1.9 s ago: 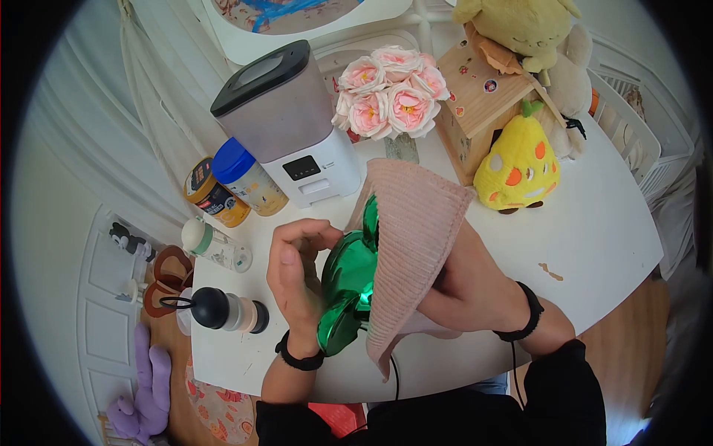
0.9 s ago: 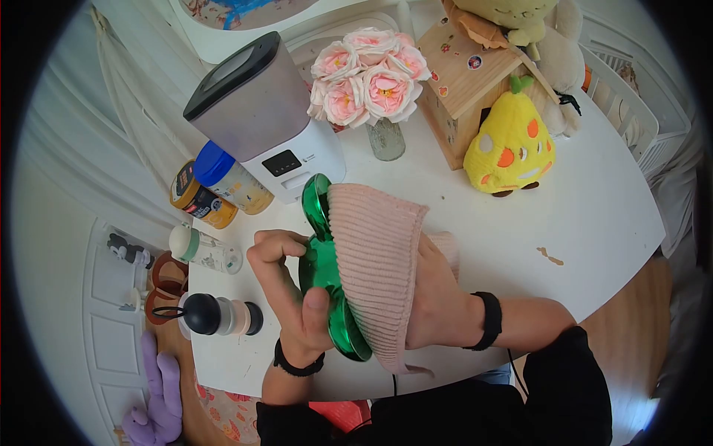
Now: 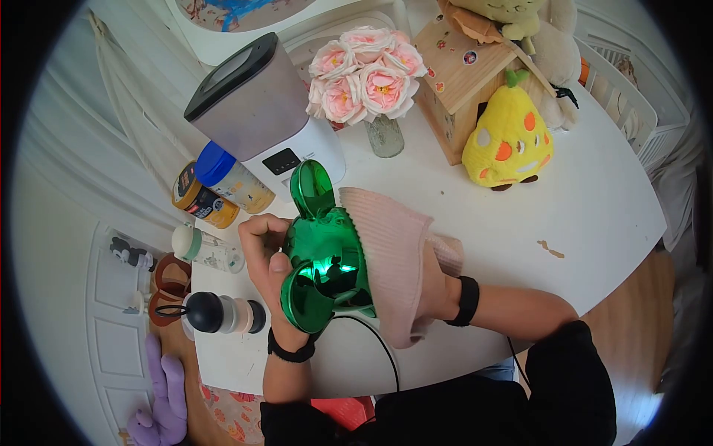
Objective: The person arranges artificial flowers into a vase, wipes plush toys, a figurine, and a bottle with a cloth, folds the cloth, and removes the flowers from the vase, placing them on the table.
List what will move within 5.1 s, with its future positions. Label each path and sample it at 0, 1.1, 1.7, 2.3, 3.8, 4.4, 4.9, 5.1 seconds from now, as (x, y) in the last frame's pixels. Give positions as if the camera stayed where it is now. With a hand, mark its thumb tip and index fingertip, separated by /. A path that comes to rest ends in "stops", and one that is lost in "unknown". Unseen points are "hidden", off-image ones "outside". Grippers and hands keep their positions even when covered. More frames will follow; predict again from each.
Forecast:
shiny green bear figurine: (331, 259) (350, 260) (350, 258) (324, 243) (334, 302) (313, 249) (343, 249) (343, 252)
pink ribbed cloth: (396, 259) (414, 257) (419, 260) (378, 260) (334, 258) (348, 250) (409, 263) (407, 258)
left hand: (273, 258)/(280, 226) (297, 265)/(291, 232) (293, 259)/(288, 229) (301, 257)/(293, 232) (294, 249)/(289, 226) (297, 254)/(284, 228) (293, 259)/(284, 231) (285, 256)/(281, 227)
right hand: (359, 291)/(345, 242) (394, 260)/(354, 235) (404, 278)/(351, 230) (361, 228)/(386, 160) (342, 289)/(312, 234) (353, 270)/(338, 209) (362, 226)/(346, 212) (362, 278)/(360, 213)

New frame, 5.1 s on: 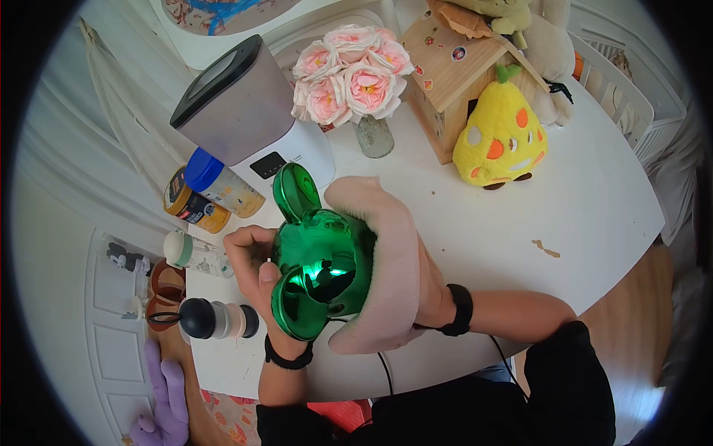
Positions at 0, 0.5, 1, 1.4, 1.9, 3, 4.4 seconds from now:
shiny green bear figurine: (325, 260) (297, 252) (324, 253) (336, 226) (337, 266) hidden hidden
pink ribbed cloth: (392, 265) (337, 260) (360, 236) (381, 254) (402, 274) (305, 290) (298, 285)
left hand: (264, 267)/(264, 235) (268, 264)/(266, 238) (314, 294)/(298, 211) (324, 275)/(275, 191) (343, 313)/(299, 220) (372, 334)/(307, 257) (371, 326)/(312, 251)
right hand: (345, 286)/(343, 219) (345, 308)/(327, 259) (359, 242)/(319, 186) (394, 204)/(370, 168) (412, 221)/(374, 191) (332, 405)/(297, 352) (338, 367)/(289, 295)

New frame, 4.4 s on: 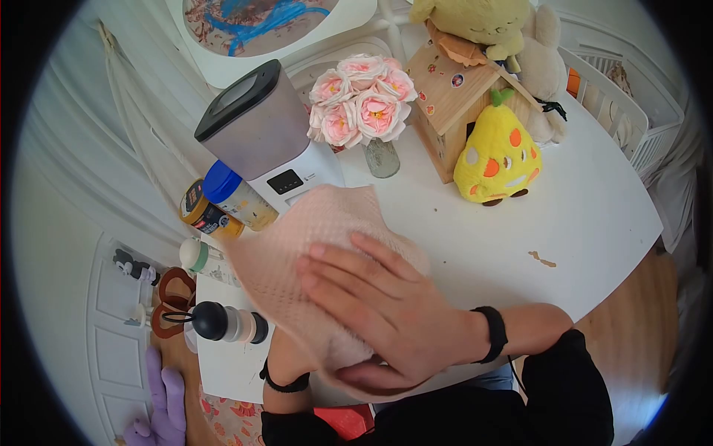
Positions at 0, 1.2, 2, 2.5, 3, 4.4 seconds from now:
shiny green bear figurine: hidden (334, 238) (328, 266) (362, 267) (320, 257) (301, 270)
pink ribbed cloth: (317, 273) (393, 277) (351, 251) (434, 253) (360, 248) (353, 292)
left hand: (377, 320)/(328, 251) (365, 276)/(302, 214) (370, 293)/(311, 222) (385, 315)/(324, 232) (369, 282)/(293, 223) (276, 287)/(271, 241)
right hand: (348, 349)/(310, 278) (366, 226)/(349, 201) (369, 246)/(346, 196) (372, 228)/(351, 212) (375, 246)/(359, 200) (341, 302)/(336, 233)

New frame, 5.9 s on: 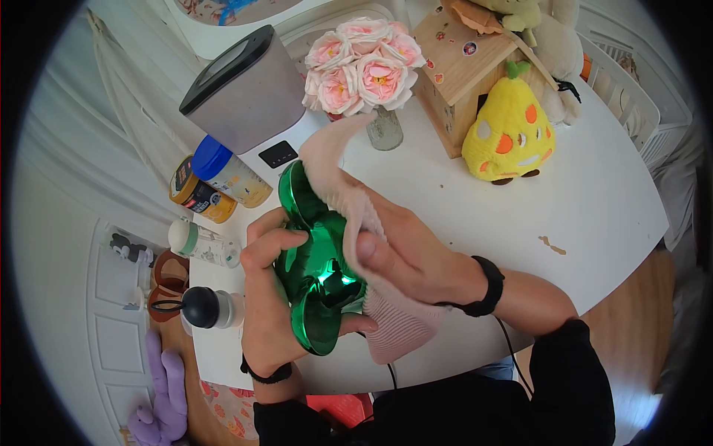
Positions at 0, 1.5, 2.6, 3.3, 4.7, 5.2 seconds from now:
shiny green bear figurine: (323, 265) (313, 235) (308, 258) (365, 277) (300, 285) (341, 312)
pink ribbed cloth: (362, 240) (381, 252) (355, 248) (430, 242) (406, 260) (430, 312)
left hand: (374, 321)/(295, 232) (339, 303)/(283, 203) (362, 261)/(289, 202) (397, 323)/(339, 244) (269, 296)/(206, 226) (339, 399)/(267, 240)
right hand: (349, 245)/(319, 190) (356, 238)/(344, 210) (337, 309)/(298, 229) (377, 269)/(354, 212) (375, 320)/(330, 211) (403, 345)/(356, 318)

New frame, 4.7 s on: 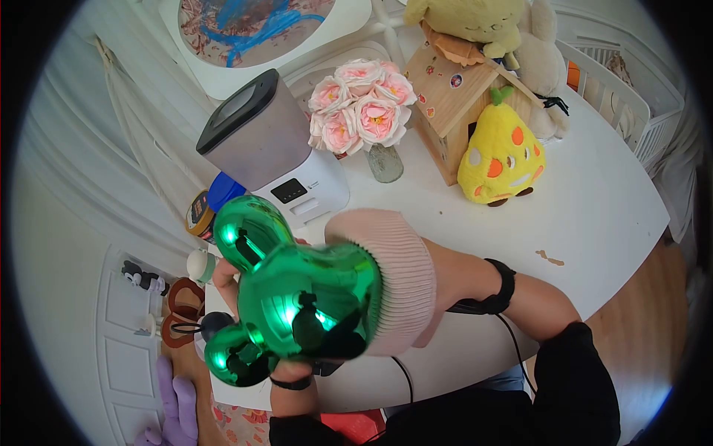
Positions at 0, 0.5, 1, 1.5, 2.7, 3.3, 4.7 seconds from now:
shiny green bear figurine: (312, 301) (346, 321) (289, 259) (279, 267) (297, 257) (304, 277) (317, 305)
pink ribbed cloth: (401, 279) (429, 326) (376, 286) (371, 281) (405, 280) (452, 284) (403, 298)
left hand: (287, 309)/(232, 254) (344, 392)/(284, 265) (262, 277)/(234, 236) (212, 303)/(215, 258) (192, 263)/(215, 234) (187, 329)/(196, 268) (264, 369)/(222, 268)
right hand: (377, 332)/(335, 241) (406, 357)/(364, 335) (351, 313)/(336, 241) (357, 309)/(331, 230) (394, 302)/(376, 267) (409, 297)/(378, 268) (369, 303)/(348, 265)

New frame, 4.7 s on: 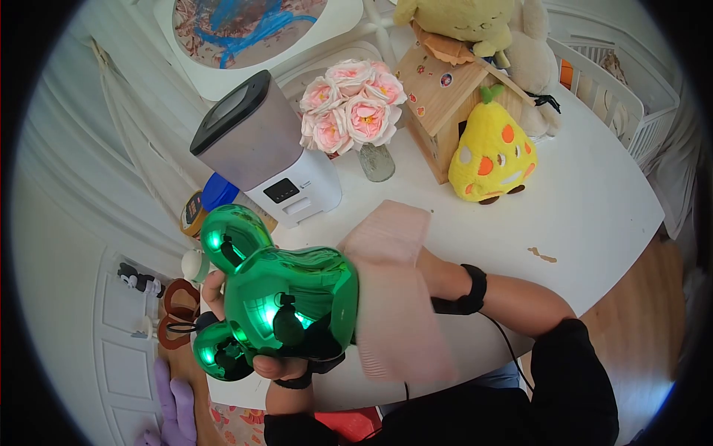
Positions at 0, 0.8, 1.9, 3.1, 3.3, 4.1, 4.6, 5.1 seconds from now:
shiny green bear figurine: (306, 301) (293, 304) (270, 280) (286, 315) (312, 325) (305, 259) (312, 295) (314, 294)
pink ribbed cloth: (393, 295) (392, 292) (386, 292) (396, 316) (408, 317) (400, 275) (414, 284) (408, 299)
left hand: (255, 364)/(215, 266) (221, 357)/(205, 265) (185, 330)/(192, 273) (183, 351)/(201, 253) (254, 387)/(225, 281) (322, 305)/(246, 233) (235, 270)/(243, 223) (293, 360)/(246, 232)
right hand: (360, 300)/(339, 263) (354, 305)/(339, 283) (348, 310)/(316, 236) (364, 348)/(325, 305) (362, 380)/(322, 327) (328, 309)/(329, 219) (358, 317)/(317, 278) (354, 338)/(313, 285)

